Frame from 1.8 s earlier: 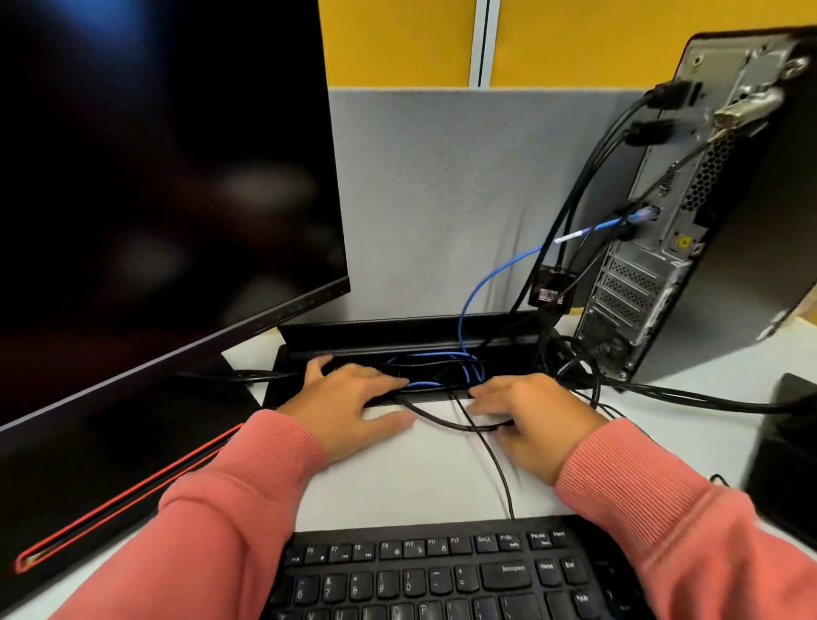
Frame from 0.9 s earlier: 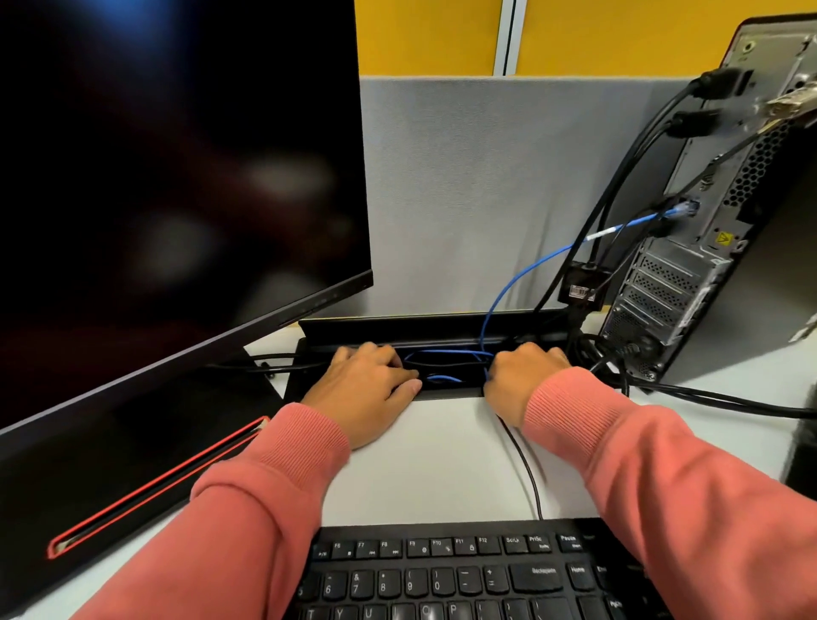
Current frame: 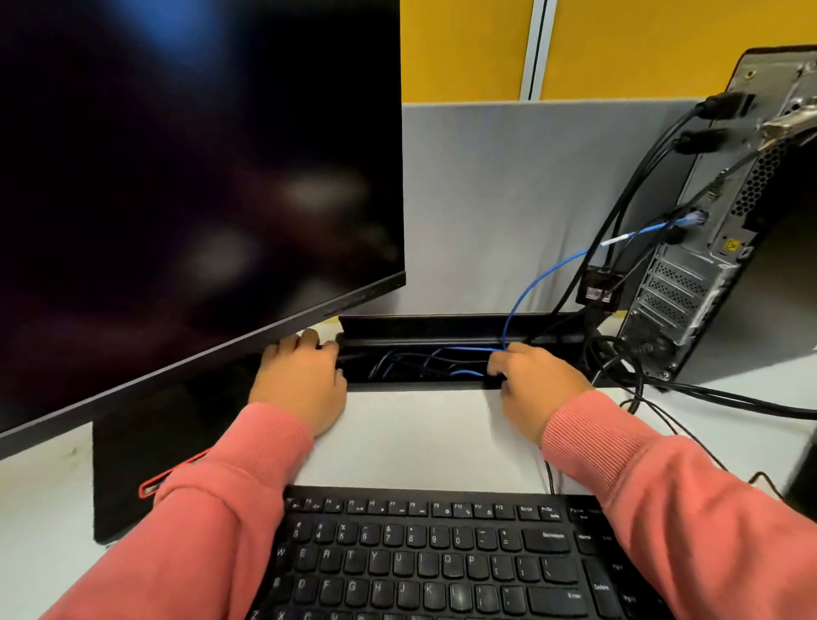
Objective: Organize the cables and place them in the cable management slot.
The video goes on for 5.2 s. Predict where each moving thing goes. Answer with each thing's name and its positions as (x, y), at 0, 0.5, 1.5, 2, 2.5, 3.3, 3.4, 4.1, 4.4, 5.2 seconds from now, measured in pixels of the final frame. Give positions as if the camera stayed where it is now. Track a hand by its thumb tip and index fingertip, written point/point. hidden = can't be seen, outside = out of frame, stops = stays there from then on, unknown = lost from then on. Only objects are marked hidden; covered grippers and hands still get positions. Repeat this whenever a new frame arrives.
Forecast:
bundle of black and blue cables: (428, 362) (428, 360) (467, 366) (518, 394) stops
thin black mouse cable: (683, 432) (683, 432) (683, 432) (651, 451) (743, 451) (587, 342) (589, 290) (471, 350) (495, 460) (501, 397)
left hand: (338, 364)/(333, 344) (363, 357)/(361, 344) (422, 372)/(413, 354) (546, 436)/(569, 396) (606, 401)/(615, 382) (599, 427)/(659, 378) (629, 405)/(667, 318) (414, 275)/(470, 294) (476, 438)/(446, 408) (477, 444)/(488, 386)
right hand: (518, 379)/(491, 371) (497, 386)/(481, 373) (487, 381)/(505, 372) (662, 443)/(631, 401) (738, 483)/(722, 438) (649, 287)/(642, 321) (641, 250)/(622, 271) (572, 476)/(556, 441) (542, 442)/(550, 451) (567, 361)/(557, 358)

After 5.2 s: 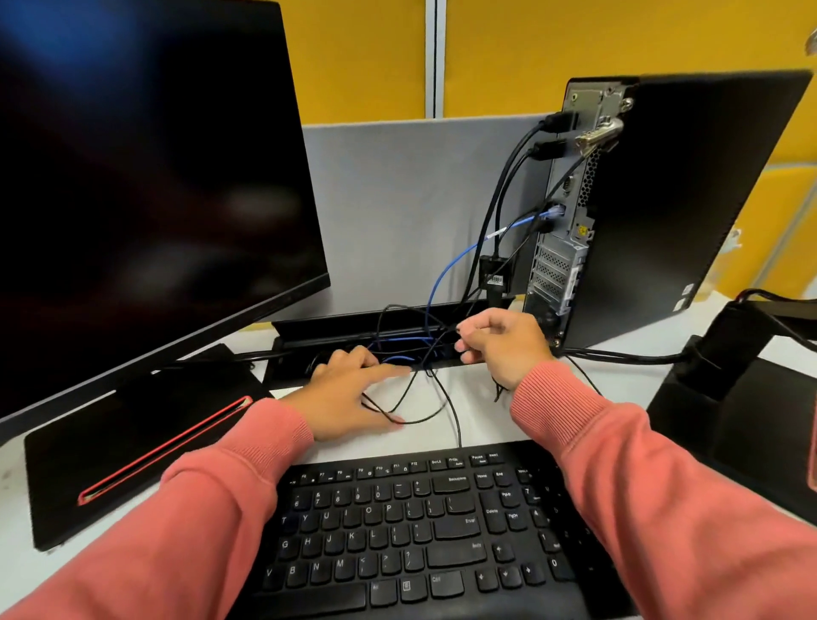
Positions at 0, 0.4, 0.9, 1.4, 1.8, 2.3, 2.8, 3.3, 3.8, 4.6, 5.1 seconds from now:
bundle of black and blue cables: (393, 348) (393, 348) (381, 336) (376, 342) (370, 342) (369, 341) (375, 343) (380, 346) (376, 343) (375, 349) (436, 338)
thin black mouse cable: (415, 373) (399, 341) (388, 321) (370, 334) (372, 340) (371, 345) (372, 343) (380, 351) (444, 344) (476, 377) (450, 296)
left hand: (401, 417)/(410, 368) (367, 347)/(368, 348) (381, 371)/(385, 360) (371, 357)/(372, 379) (366, 356)/(369, 362) (340, 335)/(347, 307) (370, 362)/(365, 372) (367, 364)/(373, 363) (363, 357)/(362, 378) (455, 367)/(469, 349) (435, 344)/(428, 342)
right hand: (470, 338)/(461, 336) (463, 335)/(449, 328) (445, 339)/(434, 340) (417, 337)/(394, 316) (396, 369)/(404, 365) (397, 353)/(413, 368) (385, 362)/(403, 368) (392, 360)/(402, 361) (369, 363)/(376, 382) (503, 385)/(492, 370) (479, 331)/(461, 325)

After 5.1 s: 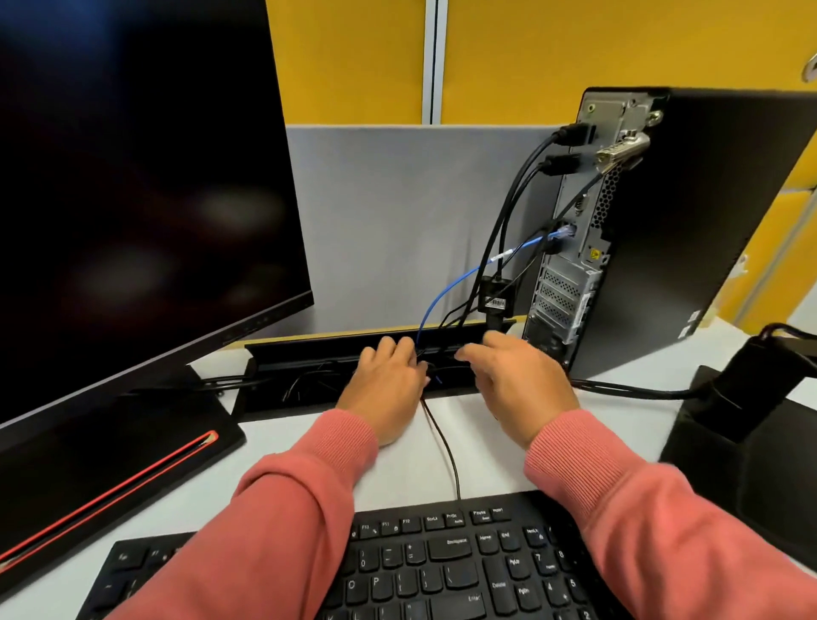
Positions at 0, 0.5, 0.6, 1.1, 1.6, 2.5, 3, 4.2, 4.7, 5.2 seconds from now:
bundle of black and blue cables: (431, 366) (417, 364) (416, 364) (400, 367) (347, 377) (362, 374) (359, 374) (343, 377) (347, 378) (379, 372)
left hand: (429, 371)/(420, 367) (439, 383)/(440, 389) (439, 386)/(433, 401) (370, 365)/(372, 376) (337, 393)/(329, 382) (319, 380)/(322, 379) (325, 379)/(322, 390) (332, 386)/(331, 383) (325, 383)/(318, 375) (358, 384)/(363, 359)
right hand: (480, 360)/(459, 352) (465, 358)/(457, 360) (454, 371)/(449, 371) (434, 389)/(447, 397) (379, 391)/(352, 359) (413, 384)/(394, 382) (408, 376)/(397, 382) (348, 385)/(362, 397) (369, 394)/(366, 393) (414, 389)/(391, 382)

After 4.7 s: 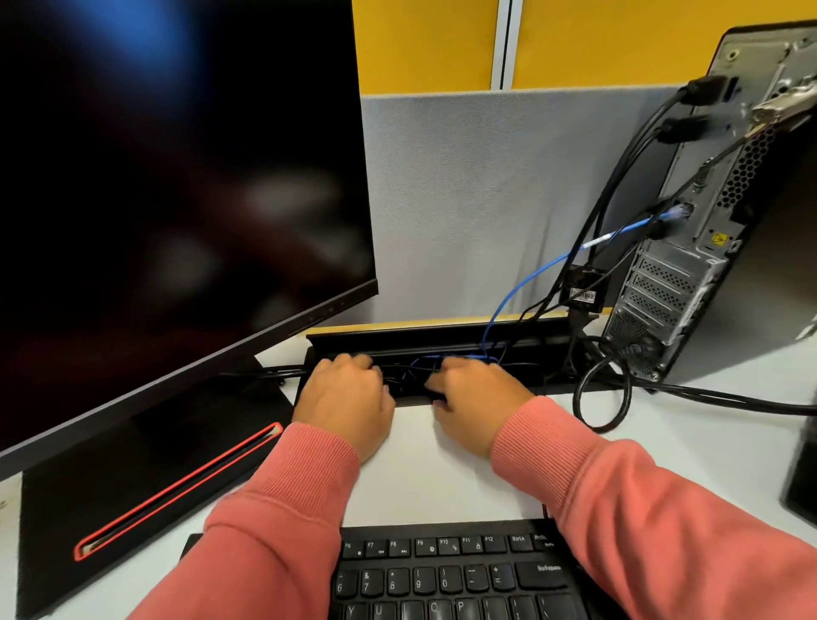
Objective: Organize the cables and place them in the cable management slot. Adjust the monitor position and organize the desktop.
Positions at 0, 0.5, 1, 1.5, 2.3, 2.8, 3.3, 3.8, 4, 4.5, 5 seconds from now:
bundle of black and blue cables: (411, 373) (447, 368) (477, 370) (478, 369) (478, 370) (439, 374) stops
left hand: (387, 377)/(378, 368) (423, 380)/(426, 353) (450, 378)/(452, 367) (450, 378)/(451, 357) (454, 373)/(449, 358) (523, 522)/(508, 447) outside/(555, 558) outside/(559, 551) outside/(803, 570) outside outside/(804, 298)
right hand: (435, 391)/(430, 390) (488, 390)/(460, 380) (551, 397)/(525, 398) (548, 392)/(524, 391) (550, 392)/(509, 370) (703, 505)/(665, 463) outside outside outside outside outside

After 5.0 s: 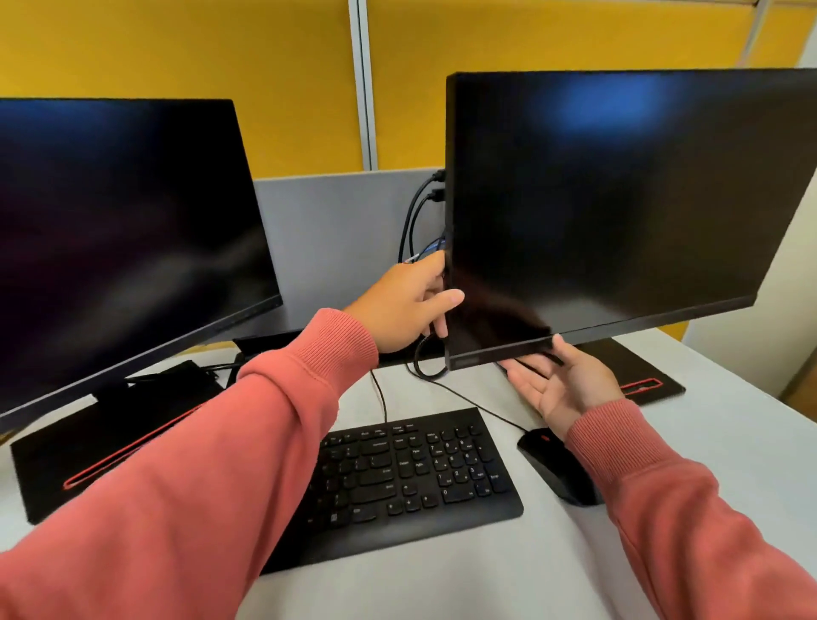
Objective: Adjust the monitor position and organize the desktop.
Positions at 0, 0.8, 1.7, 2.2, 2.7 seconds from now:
black monitor on a stand: (625, 211) (582, 213) (531, 299) stops
left hand: (457, 288)/(461, 275) (400, 289)/(407, 263) (375, 541)/(363, 442) (358, 506)/(357, 445) (352, 493)/(351, 456)
right hand: (551, 338)/(530, 338) (528, 329)/(519, 330) (435, 468)/(434, 439) stops

